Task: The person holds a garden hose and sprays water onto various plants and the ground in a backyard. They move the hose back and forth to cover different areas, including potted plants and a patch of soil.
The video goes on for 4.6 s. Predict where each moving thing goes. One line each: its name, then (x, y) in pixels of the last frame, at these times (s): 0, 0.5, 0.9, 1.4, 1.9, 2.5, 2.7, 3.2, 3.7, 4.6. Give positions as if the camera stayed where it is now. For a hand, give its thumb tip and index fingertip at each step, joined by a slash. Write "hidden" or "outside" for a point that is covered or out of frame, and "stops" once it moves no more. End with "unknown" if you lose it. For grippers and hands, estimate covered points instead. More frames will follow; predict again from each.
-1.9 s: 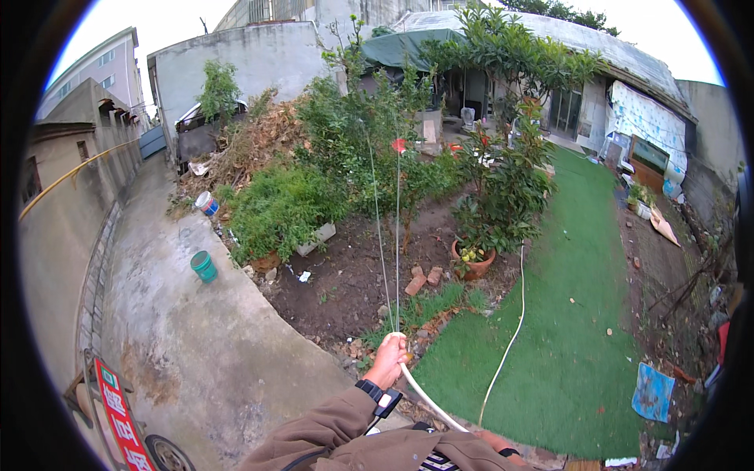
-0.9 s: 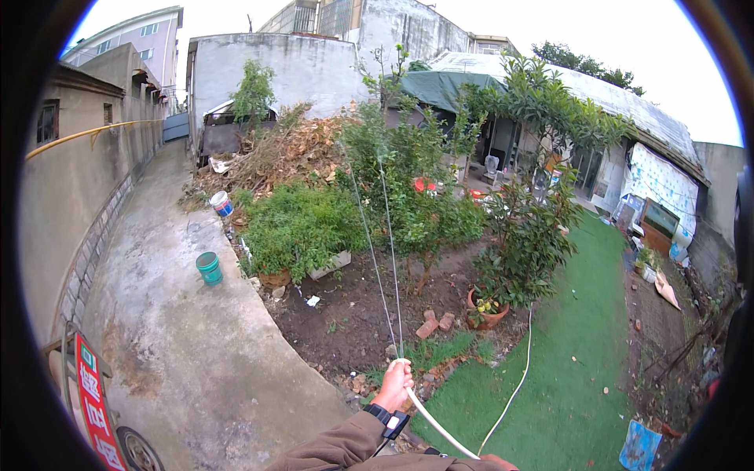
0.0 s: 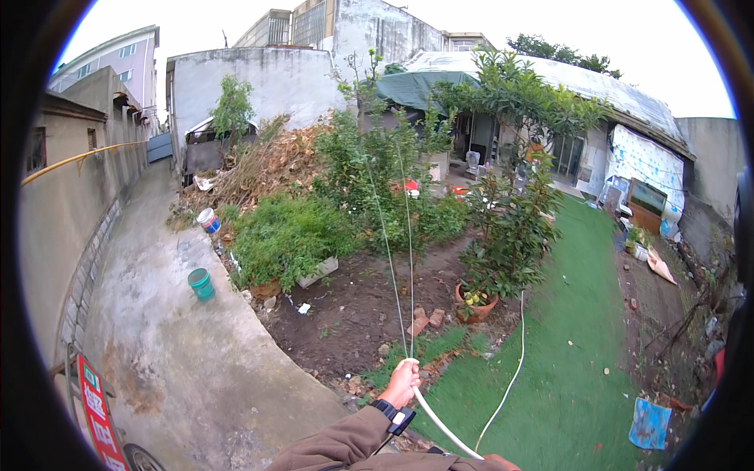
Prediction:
white garden hose: (436, 420) (469, 439) (445, 435) (423, 436) (428, 439) (431, 437) (417, 431) (366, 408) (364, 366) (302, 324)
left hand: (413, 363)/(416, 362) (442, 388)/(443, 385) (414, 386)/(416, 385) (399, 385)/(404, 384) (406, 389)/(410, 388) (409, 390)/(413, 389) (396, 382)/(399, 381) (355, 361)/(356, 362) (339, 304)/(340, 306) (298, 276)/(300, 278)

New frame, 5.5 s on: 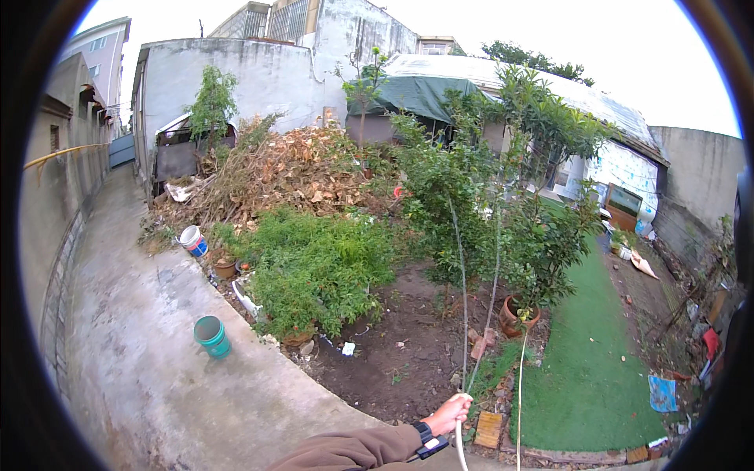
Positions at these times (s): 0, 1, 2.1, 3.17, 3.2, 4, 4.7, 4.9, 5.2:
white garden hose: (459, 449) (400, 425) (421, 447) (406, 452) (407, 454) (402, 469) outside outside outside
left hand: (467, 397)/(470, 400) (402, 372)/(405, 374) (423, 375)/(428, 377) (405, 386)/(408, 388) (410, 389)/(413, 391) (399, 414)/(402, 414) (469, 431)/(472, 433) (462, 425)/(464, 427) (426, 402)/(425, 404)
right hand: outside outside/(455, 469) outside outside outside outside outside outside outside

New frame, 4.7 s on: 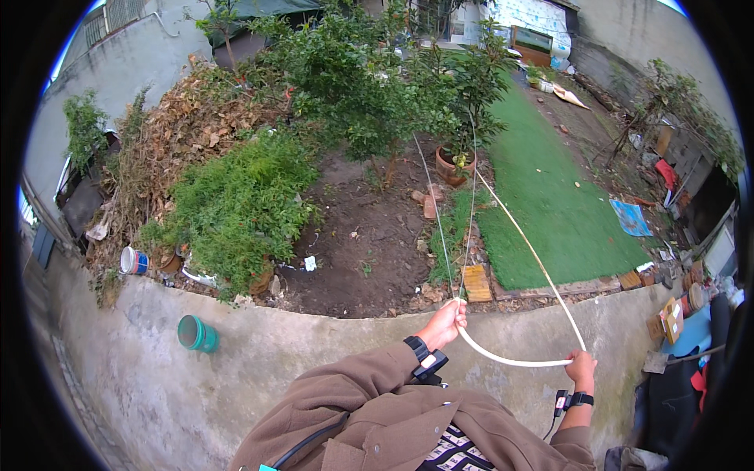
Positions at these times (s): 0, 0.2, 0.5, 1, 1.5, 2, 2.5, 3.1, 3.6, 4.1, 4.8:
white garden hose: (497, 358) (494, 356) (455, 360) (315, 353) (271, 335) (284, 302) (271, 284) (240, 276) (242, 273) (257, 282) (258, 289)
left hand: (459, 302)/(463, 303) (448, 298)/(452, 299) (401, 290)/(401, 292) (260, 303)/(260, 307) (216, 317)/(216, 317) (230, 266)/(232, 266) (223, 248)/(224, 248) (214, 247)/(214, 246) (213, 246)/(212, 244) (219, 250)/(218, 250) (217, 257)/(216, 256)
right hand: (571, 364)/(568, 362) (568, 362)/(566, 360) (537, 361)/(534, 359) (363, 307)/(363, 305) (320, 323)/(326, 319) (332, 309)/(335, 311) (322, 293)/(323, 295) (270, 279)/(276, 282) (274, 283)/(285, 282) (304, 294)/(310, 295) (307, 302)/(313, 302)

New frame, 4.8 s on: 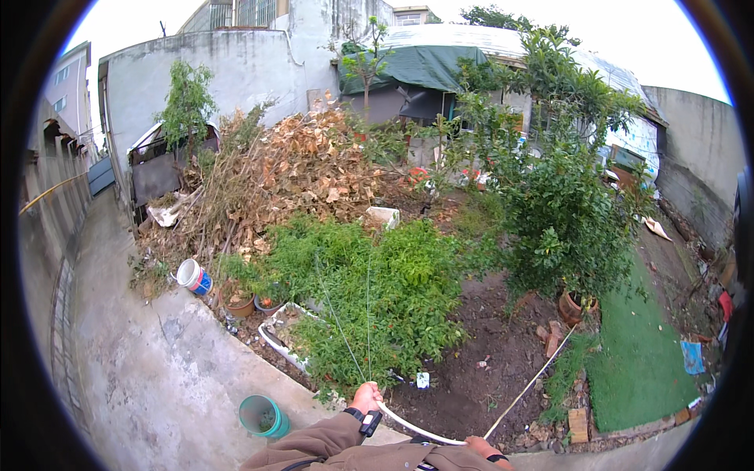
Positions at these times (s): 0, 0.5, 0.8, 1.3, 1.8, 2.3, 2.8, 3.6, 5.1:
white garden hose: (416, 430) (423, 433) (432, 443) (422, 454) (418, 467) (448, 467) (453, 461) (458, 463) (459, 457)
left hand: (375, 386)/(374, 384) (394, 389)/(397, 389) (397, 400)/(398, 399) (381, 416)/(382, 415) (371, 430)/(372, 431) (416, 426)/(418, 425) (411, 428)/(412, 427) (432, 429)/(432, 429) (437, 426)/(436, 428)
right hand: (462, 446)/(465, 445) (471, 455)/(471, 453) (475, 459)/(475, 457) (466, 464)/(471, 461) (468, 470)/(475, 468) outside outside/(494, 468) outside (483, 466)/(482, 467)

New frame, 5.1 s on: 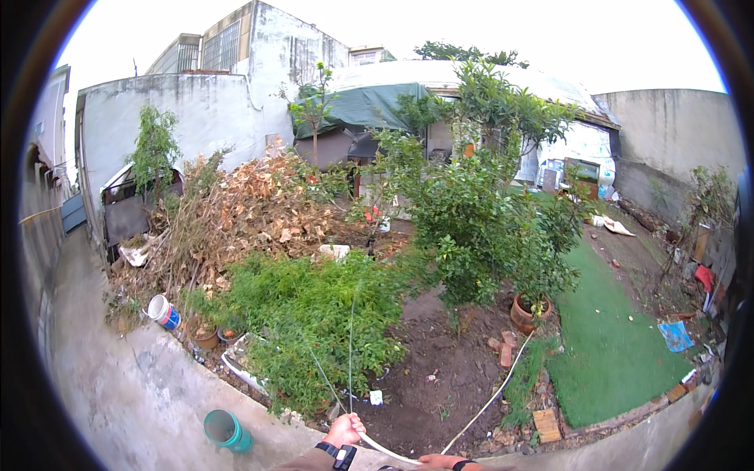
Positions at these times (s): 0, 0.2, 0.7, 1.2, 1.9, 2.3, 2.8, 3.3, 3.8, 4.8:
white garden hose: (386, 451) (380, 452) (372, 460) (369, 465) outside outside (398, 463) (395, 453) (378, 453) (380, 440)
left hand: (355, 416)/(353, 417) (350, 417)/(348, 418) (339, 438)/(338, 436) (336, 451)/(331, 450) (372, 449)/(371, 450) (347, 464)/(346, 466) (366, 430)/(363, 434) (364, 421)/(364, 420) (343, 423)/(342, 422) (353, 402)/(354, 401)
right hand: (418, 463)/(421, 465) (411, 464)/(414, 466) (403, 467)/(409, 470) outside outside outside outside (424, 465)/(426, 470) (408, 461)/(412, 467) (410, 454)/(413, 461)

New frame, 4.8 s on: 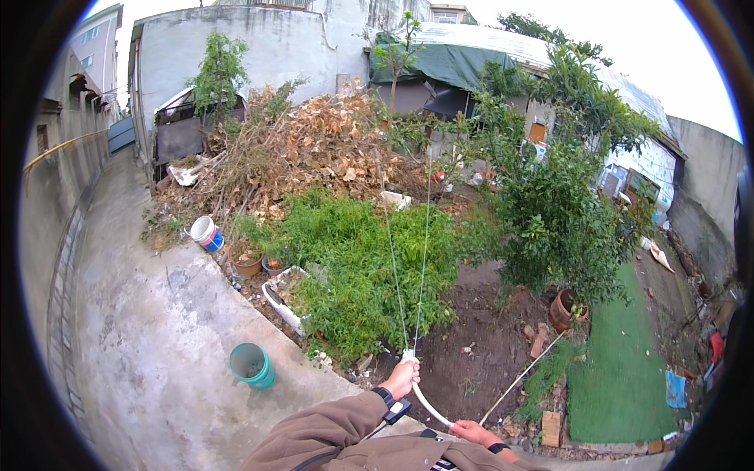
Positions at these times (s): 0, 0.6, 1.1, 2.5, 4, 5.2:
white garden hose: (429, 407) (433, 413) (435, 409) (425, 417) (392, 460) (458, 470)
left hand: (414, 364)/(417, 363) (426, 369)/(428, 368) (427, 364)/(431, 364) (417, 374)/(419, 375) (375, 438)/(379, 440) (440, 437)/(442, 440)
right hand: (451, 427)/(449, 434) (454, 433)/(450, 439) (450, 429)/(446, 431) (445, 438)/(441, 436) (435, 465)/(432, 463) outside

